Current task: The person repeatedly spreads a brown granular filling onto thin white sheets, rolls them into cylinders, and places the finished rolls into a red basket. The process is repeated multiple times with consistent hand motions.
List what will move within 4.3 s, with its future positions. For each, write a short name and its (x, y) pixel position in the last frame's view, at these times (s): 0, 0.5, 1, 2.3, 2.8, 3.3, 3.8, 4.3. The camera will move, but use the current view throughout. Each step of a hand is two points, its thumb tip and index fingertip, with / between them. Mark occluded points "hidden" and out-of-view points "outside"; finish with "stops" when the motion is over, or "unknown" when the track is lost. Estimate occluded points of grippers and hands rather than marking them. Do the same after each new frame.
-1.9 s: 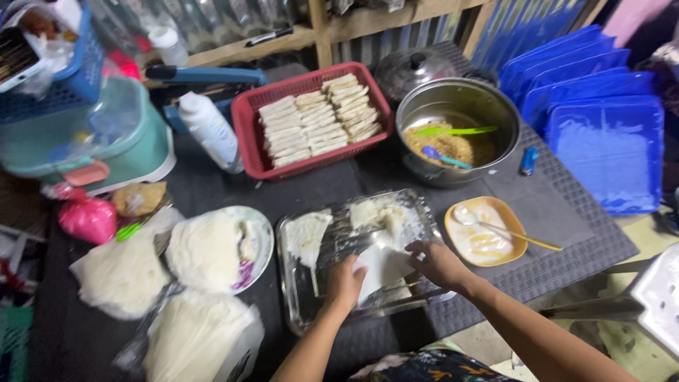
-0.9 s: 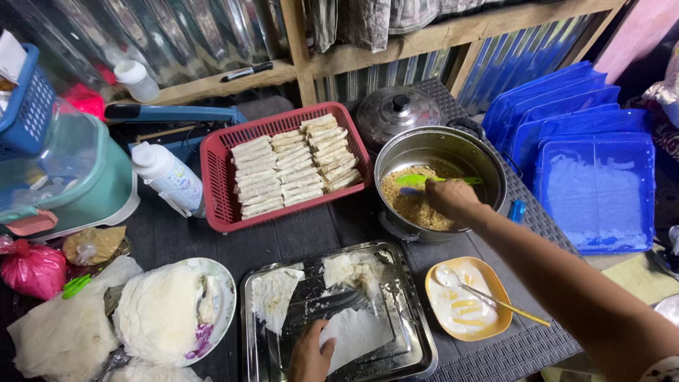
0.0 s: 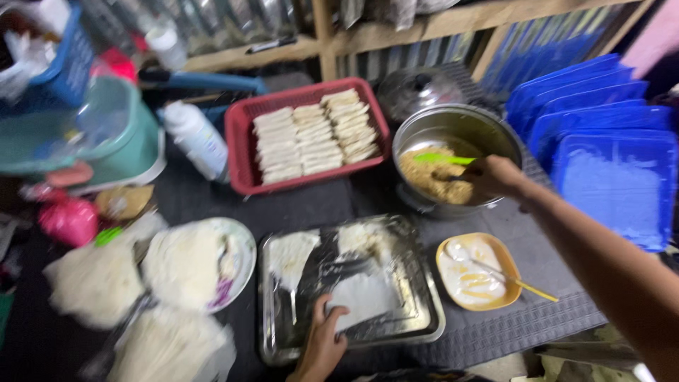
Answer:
small blue and teal spoon: (456, 177) (389, 284) (372, 303) (456, 162) (485, 200) stops
left hand: (338, 338)/(346, 313) (340, 333)/(338, 328) (339, 331)/(337, 328) (336, 325)/(334, 322) (334, 322)/(331, 323) (333, 317)/(327, 314) (351, 314)/(350, 290) (355, 325)/(350, 299)
right hand: (464, 178)/(465, 173) (400, 288)/(398, 283) (387, 318)/(379, 306) (472, 177)/(473, 161) (391, 320)/(389, 309) (384, 305)/(377, 293) (371, 313)/(362, 293) (377, 320)/(370, 298)

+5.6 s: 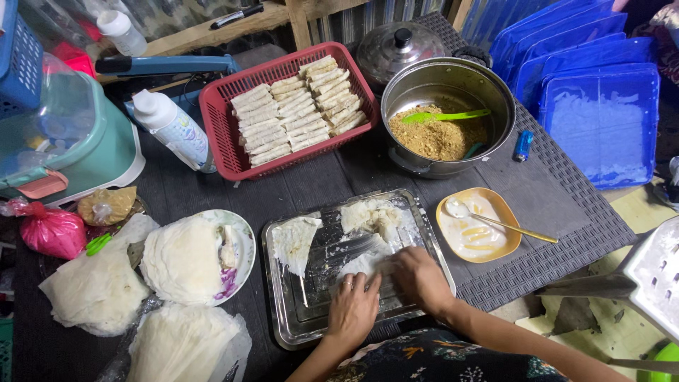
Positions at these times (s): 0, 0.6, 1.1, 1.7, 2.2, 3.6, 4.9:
left hand: (375, 298)/(374, 277) (376, 300)/(372, 286) (367, 283)/(367, 268) (354, 283)/(336, 278) (358, 281)/(344, 276) (379, 310)/(370, 293) (378, 307)/(368, 276)
right hand: (395, 274)/(392, 262) (383, 276)/(384, 270) (385, 302)/(375, 282) (387, 301)/(375, 280) (388, 301)/(375, 280) (393, 293)/(381, 266) (407, 257)/(399, 225)

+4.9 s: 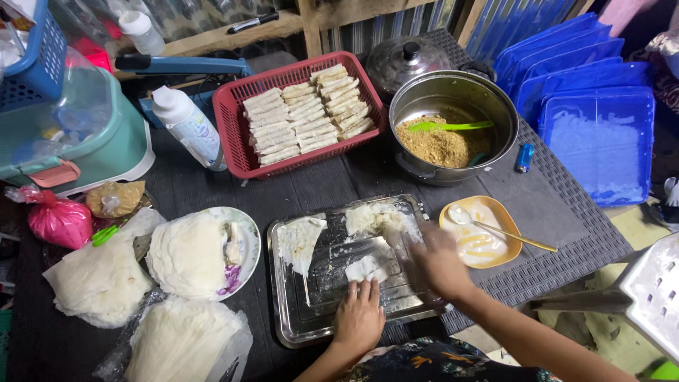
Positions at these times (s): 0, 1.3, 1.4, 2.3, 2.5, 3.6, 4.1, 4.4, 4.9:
left hand: (381, 309)/(372, 278) (379, 312)/(373, 289) (380, 309)/(373, 283) (371, 303)/(370, 285) (371, 291)/(371, 281) (369, 281)/(370, 277) (363, 272)/(363, 273) (363, 278)/(362, 273) (361, 283)/(362, 276)
right hand: (412, 260)/(405, 228) (384, 286)/(340, 273) (389, 278)/(345, 268) (393, 294)/(378, 278) (387, 291)/(377, 277) (384, 285)/(378, 274) (381, 273)/(376, 267) (385, 288)/(375, 273) (387, 283)/(371, 271)

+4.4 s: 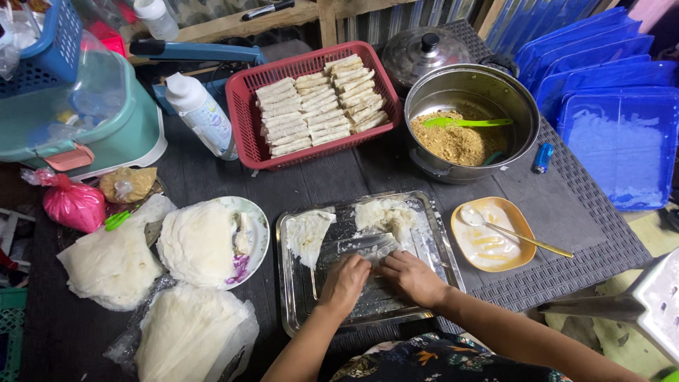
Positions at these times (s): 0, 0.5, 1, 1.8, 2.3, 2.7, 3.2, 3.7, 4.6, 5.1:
thin white spring roll wrapper: (376, 259) (373, 264) (376, 262) (374, 265) (376, 262) (374, 260) (376, 254) (368, 252) (338, 202) (315, 111)
left hand: (367, 273)/(366, 269) (365, 279)/(366, 271) (367, 275)/(368, 267) (366, 266)/(365, 269) (371, 273)/(369, 267) (366, 267)/(366, 265) (360, 263)/(365, 255) (367, 260)/(362, 255) (340, 208)/(336, 200) (316, 112)/(310, 108)
right hand: (389, 285)/(379, 270) (392, 280)/(376, 268) (390, 277)/(381, 267) (390, 273)/(379, 264) (387, 280)/(376, 266) (390, 273)/(376, 260) (397, 267)/(381, 249) (386, 256)/(376, 242) (350, 203)/(343, 197) (327, 105)/(326, 101)

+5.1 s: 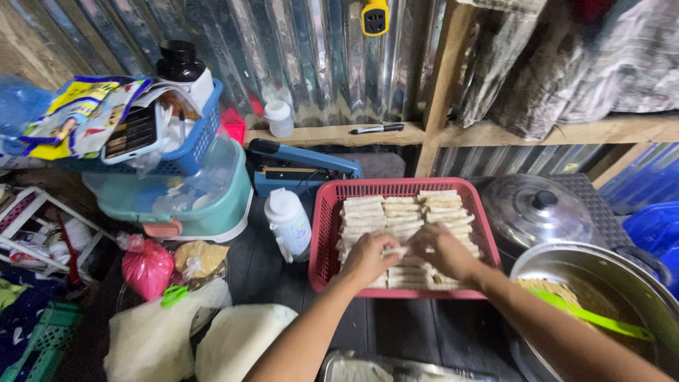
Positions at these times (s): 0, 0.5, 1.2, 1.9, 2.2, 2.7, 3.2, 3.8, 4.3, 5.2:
thin white spring roll wrapper: (398, 250) (398, 218) (407, 221) stops
small blue and teal spoon: outside outside outside outside outside outside (632, 381) (630, 380) (586, 363) (577, 342)
thin white spring roll wrapper: hidden hidden hidden (237, 370) outside outside outside outside stops
left hand: (400, 257)/(394, 250) (394, 230)/(390, 226) (294, 295)/(293, 289) (228, 375)/(227, 371) outside outside outside outside stops
right hand: (415, 252)/(414, 246) (405, 226)/(399, 218) (408, 267)/(417, 254) outside outside outside outside/(628, 379) (640, 378)/(642, 364) (631, 381)/(612, 376) (613, 375)/(626, 365)

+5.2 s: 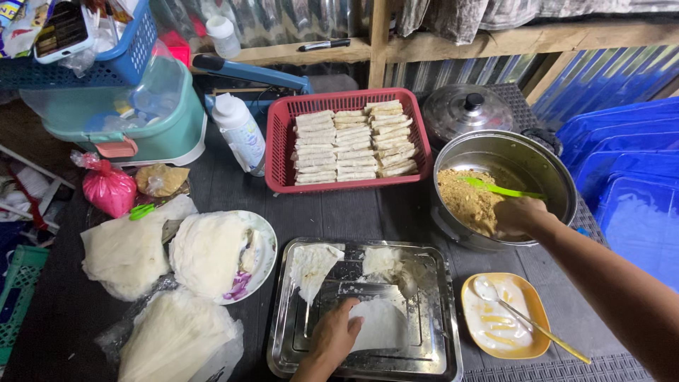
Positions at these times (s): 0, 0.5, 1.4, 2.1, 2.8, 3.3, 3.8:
small blue and teal spoon: (475, 206) (472, 196) (509, 213) (505, 214) (378, 327) (384, 330) (369, 333)
thin white spring roll wrapper: (378, 323) (378, 321) (375, 327) (367, 332) stops
left hand: (361, 318)/(355, 301) (360, 319)/(354, 301) (356, 358)/(349, 314) (336, 361)/(346, 339) (340, 354)/(337, 355) (343, 350)/(339, 350) (342, 350)/(339, 348)
right hand: (499, 226)/(510, 221) (493, 197)/(487, 195) (514, 213)/(520, 212) (520, 218)/(520, 214) (394, 334)/(390, 320) (413, 359)/(397, 327) (397, 353)/(385, 330)

